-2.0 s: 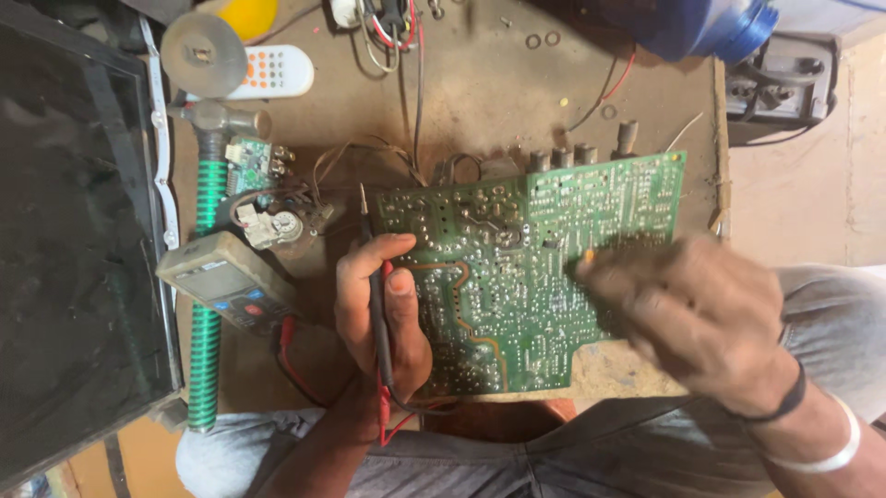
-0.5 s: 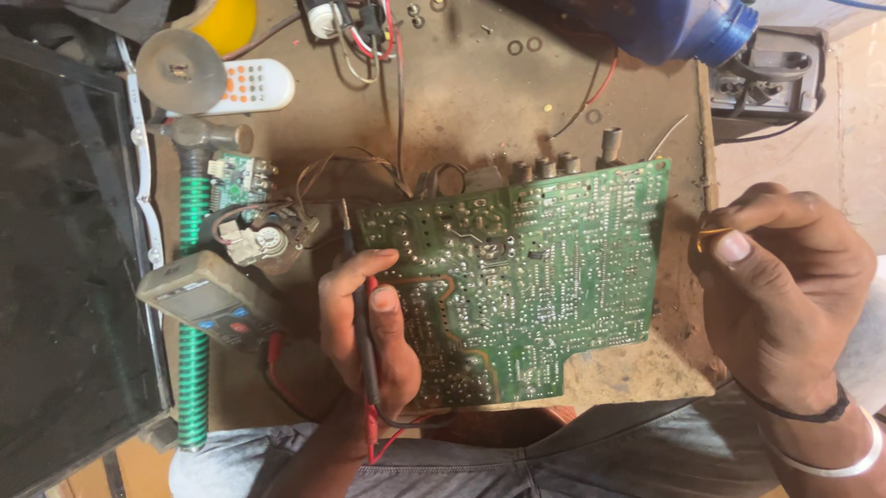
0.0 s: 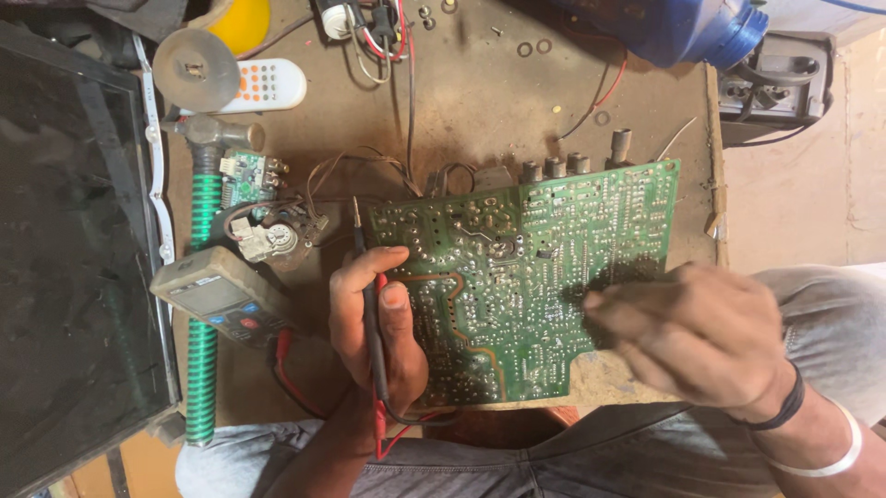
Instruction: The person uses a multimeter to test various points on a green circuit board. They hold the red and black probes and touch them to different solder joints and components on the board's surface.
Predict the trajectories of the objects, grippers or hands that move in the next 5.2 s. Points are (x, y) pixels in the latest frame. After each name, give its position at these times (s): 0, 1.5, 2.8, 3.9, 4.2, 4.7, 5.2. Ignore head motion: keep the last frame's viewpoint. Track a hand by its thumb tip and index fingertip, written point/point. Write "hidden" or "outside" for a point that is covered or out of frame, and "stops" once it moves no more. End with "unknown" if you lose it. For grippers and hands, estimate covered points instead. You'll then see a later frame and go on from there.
large green circuit board: (521, 282) (517, 289) (513, 248) (513, 248) (513, 248) (504, 255) (494, 270)
black multimeter probe: (371, 315) (364, 341) (499, 428) (337, 471) (395, 446) (454, 413) (511, 381)
red multimeter probe: (379, 353) (372, 382) (502, 440) (660, 402) (543, 437) (691, 372) (624, 379)
left hand: (395, 291)/(394, 253) (380, 305)/(387, 255) outside/(528, 335) (360, 471)/(415, 342) (417, 434)/(461, 367) (236, 474)/(233, 393) (557, 358)/(565, 297)
right hand: (608, 323)/(608, 312) (658, 301)/(638, 291) (501, 406)/(505, 375) (615, 356)/(582, 319) (510, 396)/(519, 355) (657, 313)/(672, 282) (557, 330)/(629, 301)

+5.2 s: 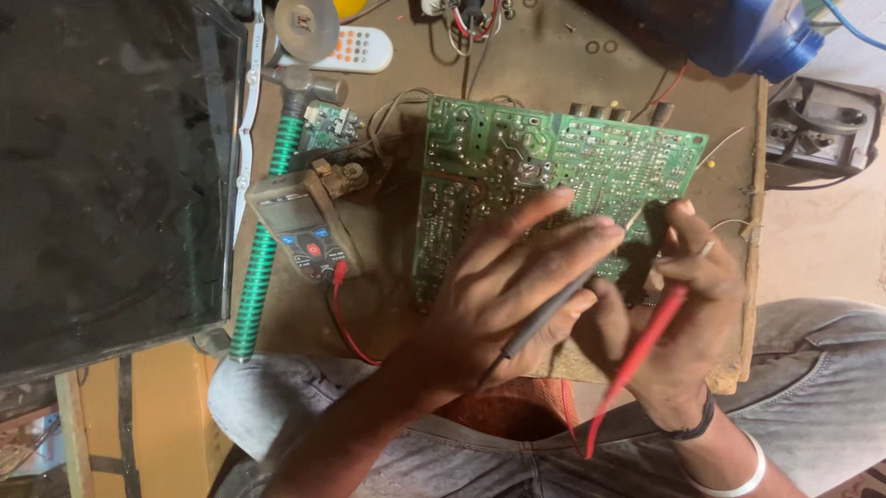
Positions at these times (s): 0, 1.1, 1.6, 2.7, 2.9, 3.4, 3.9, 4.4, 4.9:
black multimeter probe: (556, 302) (532, 265) stops
red multimeter probe: (653, 332) (672, 291) (667, 283) (651, 278) (650, 278) (649, 276) stops
left hand: (600, 288)/(617, 226) (557, 260)/(563, 216) stops
right hand: (594, 286)/(667, 259) (649, 281)/(674, 259) (650, 275)/(657, 243) (625, 272)/(639, 239) (625, 271)/(639, 239) (624, 271)/(638, 239) (618, 270)/(635, 240) stops

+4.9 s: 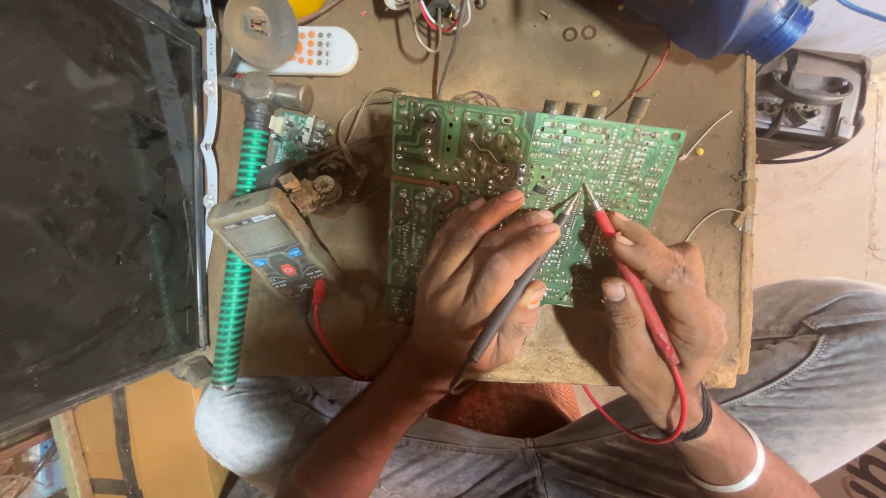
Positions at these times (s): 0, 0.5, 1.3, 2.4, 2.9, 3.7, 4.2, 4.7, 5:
black multimeter probe: (516, 285) (522, 286) (518, 285) (493, 295) (493, 293) (492, 298) (490, 298) (495, 294) (498, 292)
red multimeter probe: (634, 278) (634, 278) (630, 278) (605, 290) (606, 284) (602, 287) (617, 295) (624, 318) (623, 312)
left hand: (540, 279)/(545, 231) (541, 277)/(546, 228) (537, 276)/(546, 229) (512, 275)/(513, 236) (510, 278)/(509, 234) (513, 283)/(510, 238) (514, 278)/(515, 238) stops
right hand: (603, 277)/(619, 241) (605, 275)/(621, 241) (603, 274)/(617, 240) (580, 283)/(589, 253) (578, 279)/(588, 247) (575, 282)/(584, 250) (589, 287)/(602, 255) (602, 299)/(607, 277) (601, 294)/(607, 269)

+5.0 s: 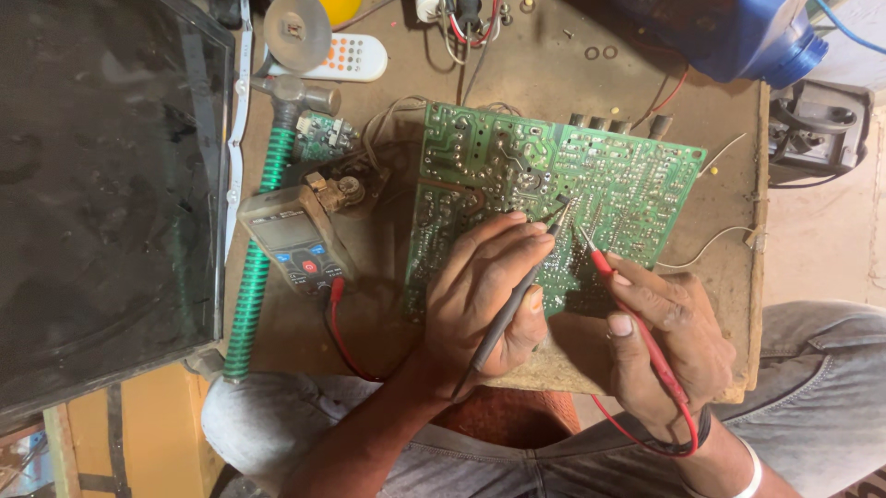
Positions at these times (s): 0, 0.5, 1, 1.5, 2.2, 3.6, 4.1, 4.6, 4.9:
black multimeter probe: (518, 295) (516, 293) (506, 300) (504, 301) (503, 304) (502, 303) (502, 303) (511, 300) (542, 313)
red multimeter probe: (635, 321) (636, 318) (636, 317) (631, 317) (630, 305) (643, 316) (643, 317) (663, 317) (689, 305)
left hand: (534, 277)/(540, 238) (534, 276)/(538, 236) (527, 280)/(533, 244) (523, 283)/(532, 249) (525, 282)/(533, 251) (528, 282)/(533, 249) (527, 283)/(533, 248) (540, 287)/(544, 247) (567, 299)/(583, 254)
right hand: (614, 303)/(620, 278) (611, 297)/(620, 271) (614, 297)/(618, 272) (608, 299)/(613, 278) (608, 291)/(612, 266) (617, 301)/(636, 278) (617, 301)/(632, 277) (644, 302)/(654, 278) (675, 294)/(682, 271)

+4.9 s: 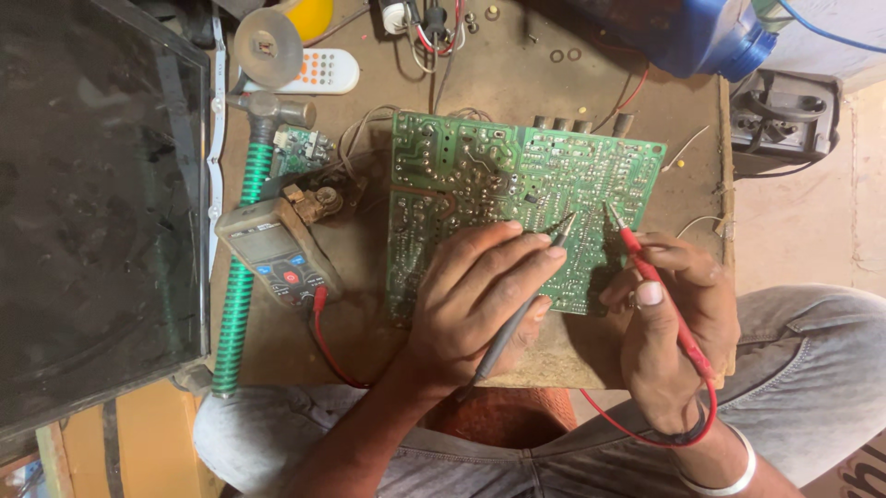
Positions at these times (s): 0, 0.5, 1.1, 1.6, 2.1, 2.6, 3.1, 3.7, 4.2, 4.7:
black multimeter probe: (519, 311) (515, 301) (519, 301) (520, 304) (518, 299) (521, 300) (521, 300) (517, 298) (512, 298) (496, 297)
red multimeter probe: (663, 295) (645, 296) (658, 295) (661, 296) (643, 336) (642, 352) (640, 351) (639, 353) (636, 343) (637, 352)
left hand: (543, 296)/(554, 251) (539, 279)/(547, 236) (543, 282)/(551, 242) (545, 286)/(551, 242) (543, 282)/(548, 238) (548, 282)/(552, 237) (546, 282)/(550, 238) (540, 281)/(546, 240) (537, 280)/(542, 238) (521, 280)/(524, 240)
right hand: (649, 284)/(655, 262) (624, 286)/(624, 263) (644, 285)/(639, 259) (644, 285)/(646, 258) (622, 312)/(609, 296) (631, 329)/(606, 317) (627, 321)/(604, 318) (625, 325)/(605, 320) (625, 318)/(605, 311) (619, 325)/(600, 312)

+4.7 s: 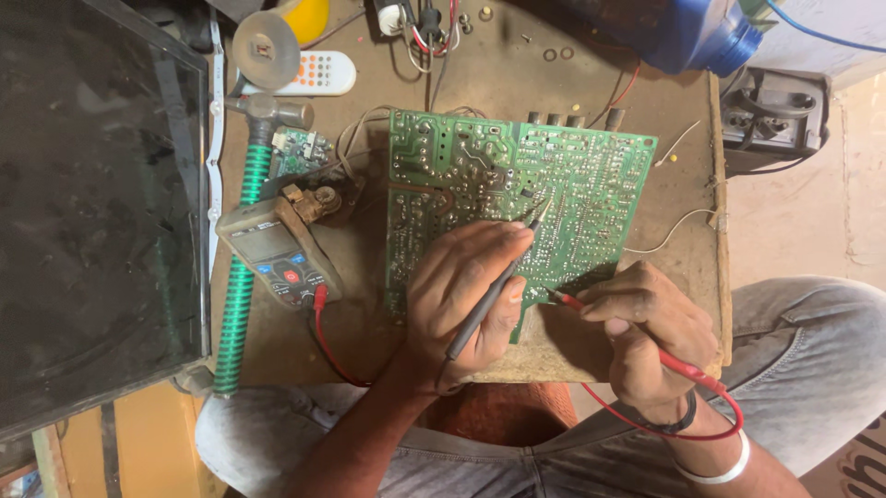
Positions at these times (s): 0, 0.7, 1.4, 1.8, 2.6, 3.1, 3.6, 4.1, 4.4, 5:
black multimeter probe: (494, 289) (492, 294) (493, 302) (473, 312) (466, 307) (437, 296) (401, 268) (381, 261) (384, 273) (398, 290)
red multimeter probe: (634, 342) (652, 320) (667, 306) (672, 305) (644, 363) (633, 353) (601, 329) (587, 326) (577, 317) (583, 309)
left hand: (518, 272)/(520, 233) (520, 273)/(524, 237) (516, 283)/(523, 256) (503, 290)/(510, 282) (498, 285)/(504, 264) (463, 291)/(471, 256) (423, 261)/(442, 236) (392, 258)/(426, 235) (393, 272)/(428, 243) (452, 259)/(445, 235)
right hand: (616, 316)/(597, 303) (654, 296)/(638, 264) (744, 330)/(695, 236) (744, 328)/(697, 234) (734, 379)/(616, 320) (738, 399)/(611, 314) (593, 308)/(601, 302) (564, 312)/(582, 300) (550, 311)/(578, 298) (557, 303)/(578, 293)

